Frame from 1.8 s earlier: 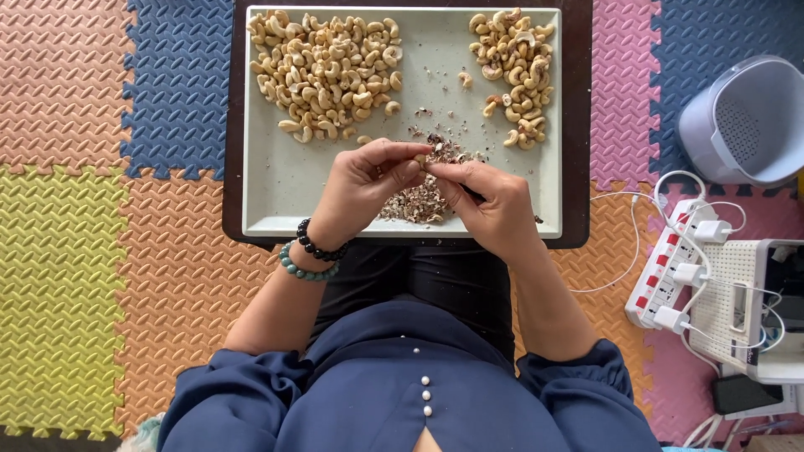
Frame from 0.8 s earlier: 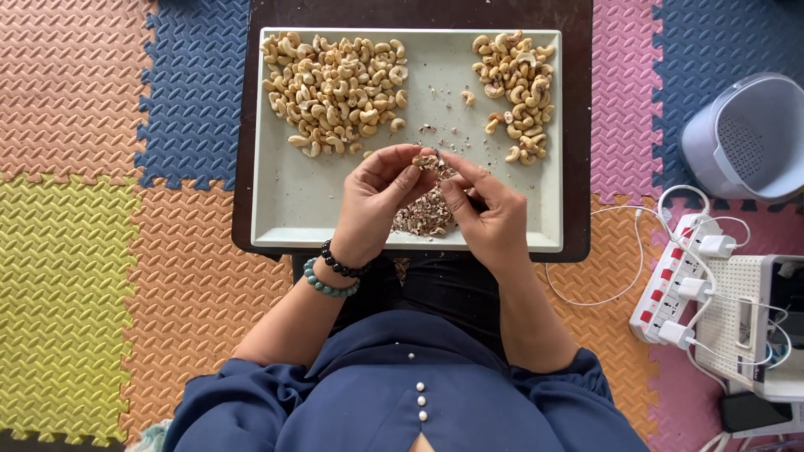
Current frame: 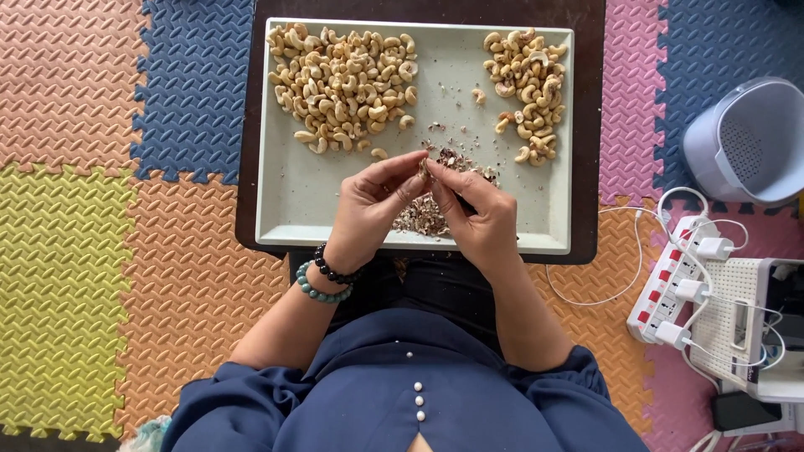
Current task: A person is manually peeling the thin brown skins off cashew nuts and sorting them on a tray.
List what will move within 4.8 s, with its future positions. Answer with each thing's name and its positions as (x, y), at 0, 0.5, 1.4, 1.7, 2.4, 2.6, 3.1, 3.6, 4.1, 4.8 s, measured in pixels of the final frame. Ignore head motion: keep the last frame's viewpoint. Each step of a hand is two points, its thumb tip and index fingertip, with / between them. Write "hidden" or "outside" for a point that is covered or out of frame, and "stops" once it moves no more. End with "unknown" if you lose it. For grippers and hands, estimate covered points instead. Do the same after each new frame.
small black peeling knife: (465, 203) (469, 202) (472, 202) (473, 203) (488, 205) (476, 201) (469, 206) (472, 202) stops

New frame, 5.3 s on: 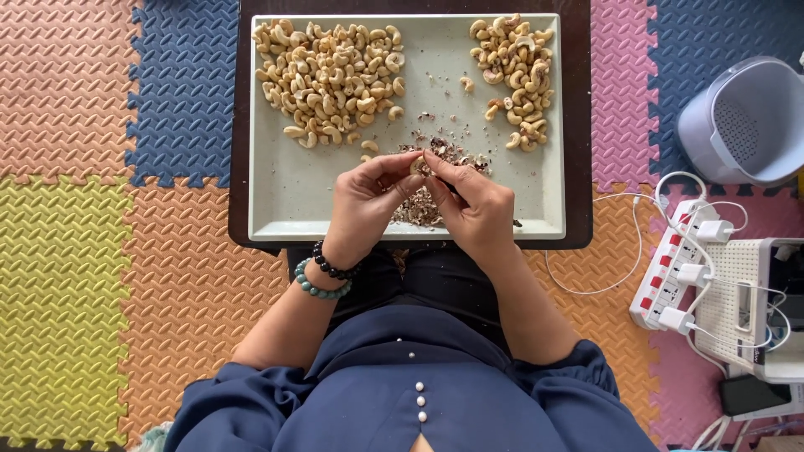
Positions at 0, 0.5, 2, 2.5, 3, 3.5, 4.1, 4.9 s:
left hand: (418, 182)/(413, 155) (419, 180)/(412, 159) (408, 172)/(407, 148) (412, 175)/(412, 161) (406, 174)/(402, 151) (407, 175)/(406, 154) (402, 178)/(404, 154) (406, 169)/(404, 144)
right hand: (429, 177)/(424, 156) (428, 173)/(418, 157) (417, 174)/(413, 151) (431, 165)/(420, 147) (418, 181)/(412, 163) (421, 175)/(411, 168) (417, 181)/(413, 159) (421, 176)/(415, 161)

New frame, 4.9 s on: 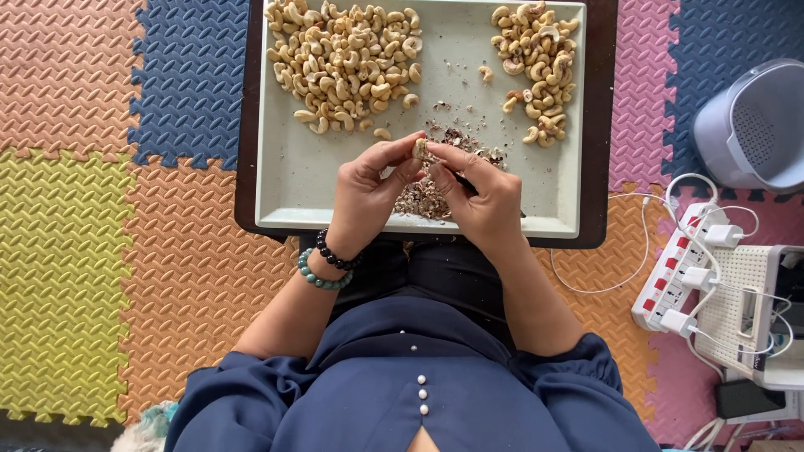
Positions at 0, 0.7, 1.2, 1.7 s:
small black peeling knife: (467, 186) (484, 186) (473, 190) (479, 193)
left hand: (420, 161)/(419, 134) (422, 168)/(423, 150) (417, 162)/(420, 142) (422, 171)/(417, 161)

